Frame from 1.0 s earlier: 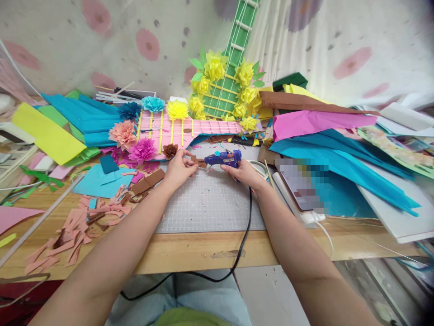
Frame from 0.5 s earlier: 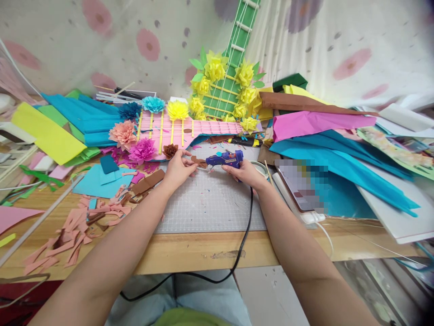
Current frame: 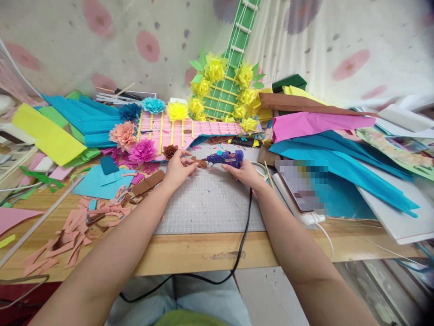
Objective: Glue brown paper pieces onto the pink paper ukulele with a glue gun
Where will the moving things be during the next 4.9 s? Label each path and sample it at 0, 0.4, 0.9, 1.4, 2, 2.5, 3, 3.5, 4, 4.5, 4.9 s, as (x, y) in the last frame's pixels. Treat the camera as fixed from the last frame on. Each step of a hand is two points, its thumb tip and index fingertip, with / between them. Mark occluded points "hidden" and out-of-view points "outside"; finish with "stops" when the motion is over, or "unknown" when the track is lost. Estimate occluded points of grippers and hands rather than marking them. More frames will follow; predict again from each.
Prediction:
small brown paper petal: (193, 159) (195, 158) (195, 152) (189, 149) (184, 149) (180, 152) (179, 151) (180, 152) (179, 149) (180, 148) hidden
left hand: (200, 164)/(190, 156) (201, 158)/(195, 158) (197, 153)/(192, 155) (189, 151)/(185, 153) (177, 153)/(171, 131) unknown
right hand: (221, 165)/(225, 169) (221, 157)/(228, 157) (206, 154)/(212, 148) (189, 149)/(191, 151) (185, 150)/(187, 146) (182, 152)/(182, 146) (180, 153)/(179, 147) (182, 158)/(179, 147) (179, 156)/(177, 144) (179, 155)/(179, 140) (205, 130)/(208, 111)

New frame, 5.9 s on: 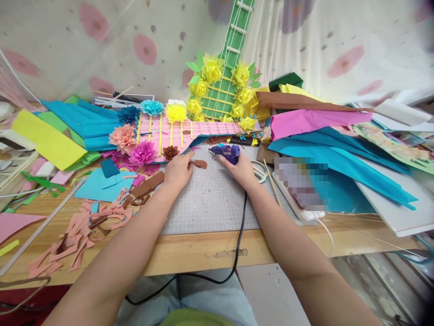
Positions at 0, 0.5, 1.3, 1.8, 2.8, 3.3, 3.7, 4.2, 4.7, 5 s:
left hand: (189, 164)/(194, 153) (192, 166)/(191, 152) (194, 169)/(194, 156) (193, 168)/(194, 161) (193, 165)/(194, 159) (195, 160)/(191, 159) (195, 162)/(188, 158) (195, 162)/(189, 158) (196, 163)/(192, 159) (199, 161)/(196, 161)
right hand: (220, 157)/(228, 154) (221, 158)/(228, 160) (221, 158)/(227, 158) (221, 158)/(226, 157) (221, 162)/(225, 166) (216, 166)/(219, 165) (216, 167)/(217, 164) (216, 166)/(215, 161) (218, 163)/(220, 164) (221, 154)/(226, 155)

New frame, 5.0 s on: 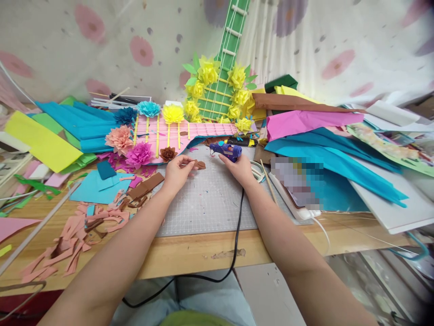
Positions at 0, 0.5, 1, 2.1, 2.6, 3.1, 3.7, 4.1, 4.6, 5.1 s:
small brown paper petal: (193, 162) (192, 153) (188, 149) (176, 157) (175, 157) (174, 156) (175, 155) (176, 156) (175, 155) hidden
left hand: (197, 162)/(193, 162) (192, 153)/(188, 155) (184, 146)/(183, 148) (168, 154)/(161, 131) (169, 154)/(160, 131) (169, 154)/(160, 133) (171, 162)/(170, 135) (168, 160)/(169, 135) (168, 159)/(168, 134) (170, 153)/(171, 138)
right hand: (219, 155)/(223, 156) (211, 151)/(214, 151) (191, 147)/(194, 150) (175, 161)/(181, 152) (175, 160)/(180, 153) (177, 158)/(182, 151) (178, 158)/(182, 151) (178, 157)/(183, 151) (180, 156)/(184, 148) (224, 131)/(225, 125)

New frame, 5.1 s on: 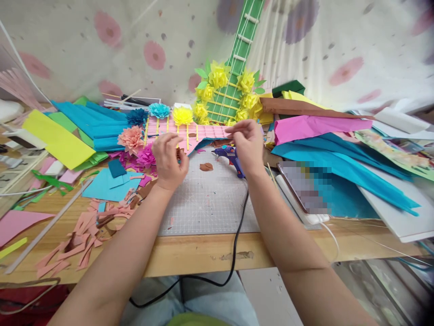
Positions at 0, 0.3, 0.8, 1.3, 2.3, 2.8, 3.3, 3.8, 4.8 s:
blue hot glue gun: (230, 154) (230, 154) (232, 152) (240, 149) (237, 164) (237, 163) (239, 161) (237, 162) (237, 154)
small brown paper petal: hidden hidden hidden (208, 164) (206, 165) (207, 166) (207, 165) (207, 166) (204, 155)
left hand: (181, 153)/(183, 139) (208, 168)/(210, 159) (210, 165)/(208, 161) (207, 163)/(209, 163) (205, 164)/(205, 166) (205, 165)/(206, 167) (206, 165)/(206, 167) (205, 164)/(207, 166) (202, 156)/(201, 154)
right hand: (235, 133)/(236, 127) (255, 142)/(253, 145) (224, 157)/(230, 156) (232, 153)/(233, 156) (227, 170)/(237, 177) (228, 168)/(238, 176) (229, 168)/(239, 175) (228, 170)/(238, 176) (219, 155)/(223, 154)

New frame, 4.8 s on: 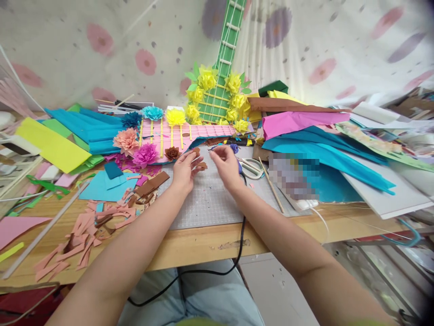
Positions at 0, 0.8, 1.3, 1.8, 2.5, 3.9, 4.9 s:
small brown paper petal: (197, 152) (200, 142) (187, 155) (174, 161) (175, 159) (178, 159) hidden
left hand: (196, 153)/(195, 152) (183, 147)/(182, 136) (178, 162)/(176, 138) (175, 154)/(168, 131) (174, 153)/(165, 131) (172, 160)/(175, 137) (168, 144)/(174, 137)
right hand: (212, 151)/(216, 150) (199, 143)/(200, 146) (188, 156)/(191, 157) (172, 163)/(181, 159) (174, 160)/(176, 159) (178, 162)/(179, 155) (245, 139)/(245, 138)

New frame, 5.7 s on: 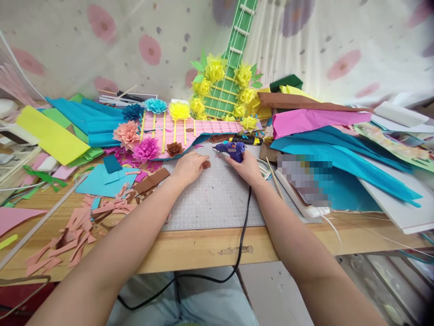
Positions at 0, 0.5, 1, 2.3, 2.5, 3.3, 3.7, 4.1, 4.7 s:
blue hot glue gun: (233, 149) (238, 145) (238, 147) (234, 158) (234, 157) (236, 155) stops
small brown paper petal: hidden hidden (208, 162) (203, 160) (203, 160) (205, 161) (205, 157) (155, 136) (157, 147)
left hand: (200, 164)/(208, 162) (200, 161)/(203, 158) (204, 163)/(208, 163) (204, 159)/(203, 160) (204, 160)/(203, 160) (206, 161)/(205, 162) (204, 158)/(204, 159) (155, 137)/(154, 137) (156, 145)/(147, 138)
right hand: (225, 157)/(232, 154) (230, 153)/(237, 149) (230, 153)/(233, 154) (224, 165)/(231, 170) (225, 165)/(229, 169) (227, 161)/(233, 168) (226, 156)/(232, 159) (234, 148)/(249, 136) (167, 153)/(170, 131)

